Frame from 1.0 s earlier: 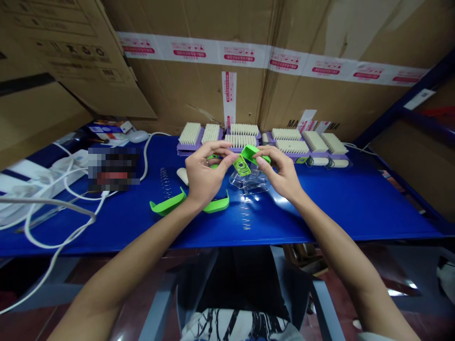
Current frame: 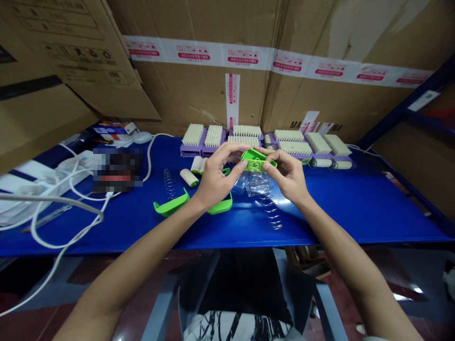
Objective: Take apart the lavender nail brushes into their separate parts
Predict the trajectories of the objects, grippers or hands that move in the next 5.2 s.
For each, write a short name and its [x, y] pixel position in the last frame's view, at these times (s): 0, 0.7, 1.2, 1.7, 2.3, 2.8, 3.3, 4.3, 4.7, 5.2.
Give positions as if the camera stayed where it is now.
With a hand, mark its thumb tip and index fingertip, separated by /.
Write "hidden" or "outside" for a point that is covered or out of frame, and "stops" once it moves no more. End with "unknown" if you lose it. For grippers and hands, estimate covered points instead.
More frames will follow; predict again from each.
left hand: [247, 162]/[252, 149] [249, 166]/[249, 160] [244, 160]/[248, 158] [250, 161]/[249, 159] [250, 158]/[253, 152] [252, 159]/[254, 149] [250, 159]/[253, 158] [252, 161]/[256, 152] [251, 163]/[253, 155] [248, 159]/[247, 152]
right hand: [261, 164]/[266, 168] [261, 169]/[266, 170] [259, 165]/[259, 166] [262, 155]/[254, 159] [258, 157]/[254, 157] [259, 158]/[253, 157] [258, 157]/[254, 159] [261, 155]/[256, 157] [260, 154]/[252, 158] [256, 163]/[249, 150]

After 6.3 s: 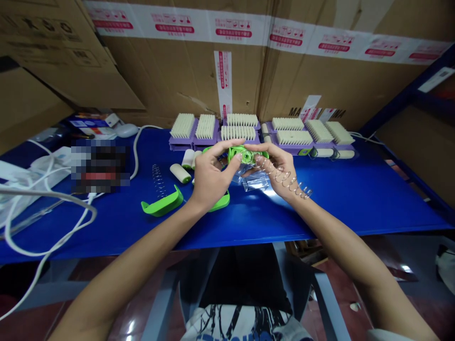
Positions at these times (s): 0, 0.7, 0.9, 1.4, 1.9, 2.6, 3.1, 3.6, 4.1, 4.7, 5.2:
green end cap with spring: [247, 155] [249, 156] [251, 155] [245, 157] [250, 162] [257, 156] [242, 136] [218, 129] [182, 171] [169, 172] [169, 172]
lavender nail brush: [294, 141] [294, 141] [294, 141] [294, 141] [294, 141] [294, 141] [294, 141] [294, 141] [294, 141] [292, 141] [315, 117]
clear plastic cover: hidden hidden hidden hidden hidden hidden hidden hidden hidden [270, 143] [276, 114]
white roller with green ends: hidden hidden hidden hidden hidden hidden hidden hidden [268, 143] [271, 142] [280, 113]
left hand: [243, 155]/[246, 143] [245, 156]/[248, 145] [246, 156]/[249, 144] [249, 156]/[247, 144] [248, 156]/[250, 148] [253, 136]/[252, 134] [244, 135]/[247, 124] [226, 127]/[215, 113] [190, 148]/[191, 148] [203, 116]/[193, 117] [187, 105]/[207, 132]
right hand: [253, 156]/[244, 151] [248, 158]/[247, 150] [248, 155]/[247, 145] [250, 150]/[247, 147] [250, 149]/[249, 150] [255, 128]/[250, 137] [242, 120]/[251, 133] [252, 136]/[250, 124] [303, 130]/[295, 127] [281, 151]/[289, 133] [297, 133]/[305, 105]

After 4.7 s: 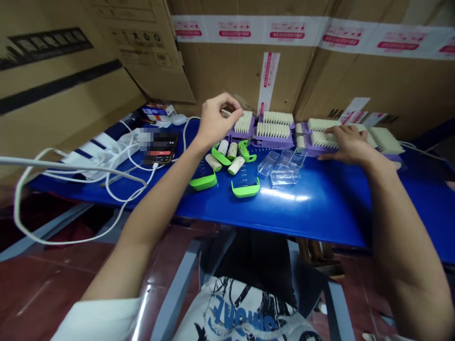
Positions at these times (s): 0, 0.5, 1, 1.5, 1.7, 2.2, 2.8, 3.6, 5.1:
lavender nail brush: [327, 142] [360, 119] [333, 140] [325, 142] [323, 139] [315, 146] [328, 163] [313, 175] [317, 173]
clear plastic cover: [300, 143] [313, 115] [253, 128] [262, 151] [265, 151] hidden hidden hidden hidden
white roller with green ends: [301, 142] [318, 114] [288, 132] [284, 134] [284, 133] [271, 143] [286, 153] [286, 168] [253, 121]
left hand: [244, 112]/[235, 112] [239, 102]/[247, 127] [265, 151]/[256, 114] [266, 161]/[267, 138] [271, 167]/[272, 131] [277, 159]/[281, 123] [294, 164]/[296, 150] [292, 173]/[300, 161] [264, 126]/[260, 122]
right hand: [310, 152]/[321, 134] [332, 135]/[346, 108] [310, 152]/[318, 127] [305, 152]/[315, 134] [303, 152]/[313, 131] [295, 161]/[299, 142] [300, 168]/[294, 152] [300, 167]/[293, 168] [285, 169]/[288, 136]

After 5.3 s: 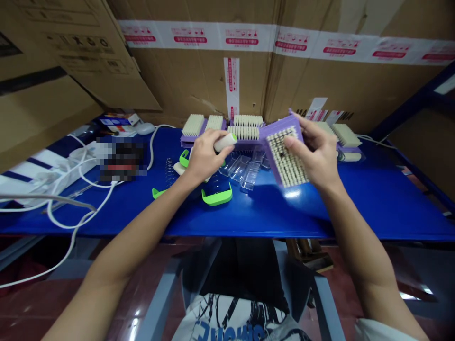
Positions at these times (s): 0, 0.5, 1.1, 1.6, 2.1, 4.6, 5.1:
lavender nail brush: [286, 152] [271, 145] [277, 154] [258, 149] [251, 134] [265, 130] [269, 125]
left hand: [231, 147]/[230, 138] [231, 138]/[239, 123] [235, 142]/[235, 146] [235, 137]/[240, 141] [220, 123]/[233, 134] unknown
right hand: [281, 139]/[281, 112] [268, 164]/[284, 114] [264, 171]/[262, 133] [294, 152]/[277, 110] [259, 162]/[269, 123] [256, 158]/[271, 137] [261, 154]/[280, 129]

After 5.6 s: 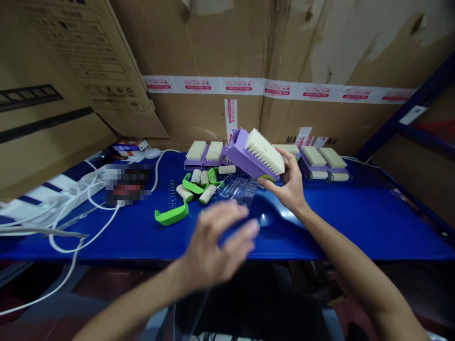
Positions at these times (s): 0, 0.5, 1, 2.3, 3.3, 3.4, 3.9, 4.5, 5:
lavender nail brush: [256, 155] [257, 165] [246, 161] [264, 188] [226, 149] [218, 144] [231, 161] [235, 174] [225, 169]
green end cap with spring: [267, 178] [270, 175] [273, 171] [283, 210] [285, 163] [288, 162] [295, 152] [258, 171] [249, 174]
left hand: [243, 240]/[257, 223] [255, 184]/[242, 158] [239, 178]/[232, 152] [248, 204]/[252, 172] [220, 160]/[212, 139] [214, 155]/[205, 136] [223, 175]/[219, 150] [238, 173]/[235, 152] [247, 172]/[244, 165]
right hand: [255, 182]/[274, 151] [264, 178]/[276, 144] [262, 181]/[267, 149] [277, 166]/[281, 179] [274, 176]/[279, 149] [274, 174]/[280, 150] [281, 164]/[304, 135] [253, 191]/[258, 165] [256, 190]/[252, 162]

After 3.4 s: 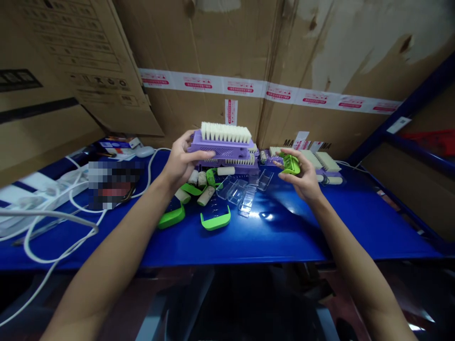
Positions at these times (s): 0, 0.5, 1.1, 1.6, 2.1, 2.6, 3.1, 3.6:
lavender nail brush: [222, 144] [233, 162] [239, 175] [231, 170] [231, 170] [231, 170] [231, 170] [242, 175]
green end cap with spring: [291, 165] [298, 155] [262, 173] [254, 176] [256, 178] [254, 179] [253, 184] [203, 155]
left hand: [216, 155]/[207, 135] [224, 176]/[219, 150] [240, 174]/[237, 153] [251, 174]/[247, 166] [249, 177]/[252, 166] [247, 176]/[250, 164] [250, 191]/[254, 171] [194, 150]/[200, 148]
right hand: [276, 176]/[282, 152] [283, 166]/[305, 139] [256, 193]/[261, 167] [260, 192]/[256, 163] [265, 180]/[256, 173] [260, 176]/[255, 175] [258, 178]/[258, 178] [243, 186]/[244, 152]

